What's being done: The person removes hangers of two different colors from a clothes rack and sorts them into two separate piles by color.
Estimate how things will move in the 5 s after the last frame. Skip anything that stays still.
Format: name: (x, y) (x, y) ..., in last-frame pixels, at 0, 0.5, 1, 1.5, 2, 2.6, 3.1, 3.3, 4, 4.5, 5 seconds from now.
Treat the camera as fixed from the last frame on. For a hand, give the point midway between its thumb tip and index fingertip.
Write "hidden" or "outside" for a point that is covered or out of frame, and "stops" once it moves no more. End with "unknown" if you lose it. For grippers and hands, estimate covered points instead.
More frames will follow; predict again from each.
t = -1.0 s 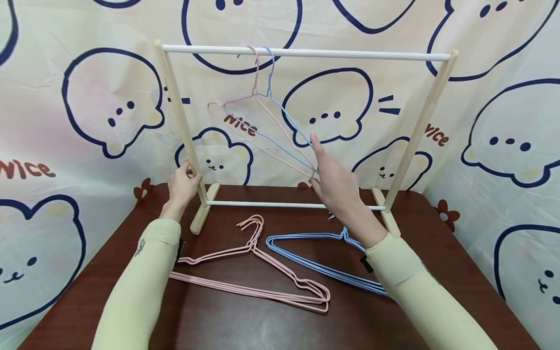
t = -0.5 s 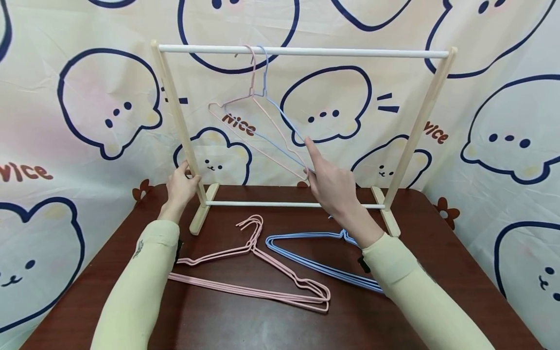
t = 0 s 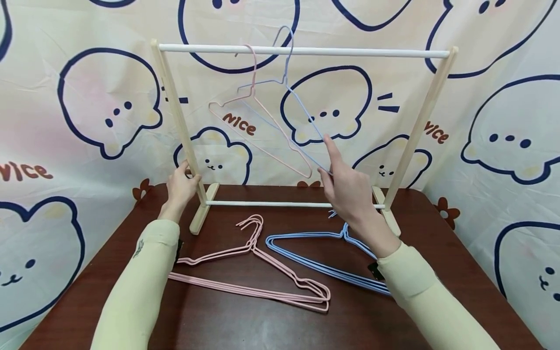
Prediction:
blue wire hanger: (285, 117) (311, 128) (331, 162) (340, 203) (346, 235) (348, 252) (344, 256) stops
right hand: (316, 154) (342, 171) (364, 205) (377, 232) (392, 258) (399, 276) (394, 273) (378, 252) (318, 182) (291, 162) (286, 156)

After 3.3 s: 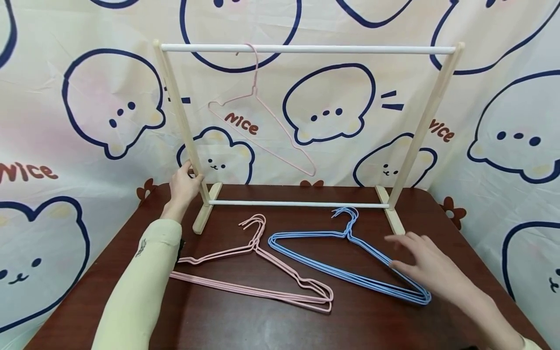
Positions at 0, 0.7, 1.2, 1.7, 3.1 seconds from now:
pink wire hanger: (260, 124) (260, 124) (260, 124) (258, 124) (279, 179)
right hand: (382, 253) (320, 181) (293, 161) (288, 156) (329, 212)

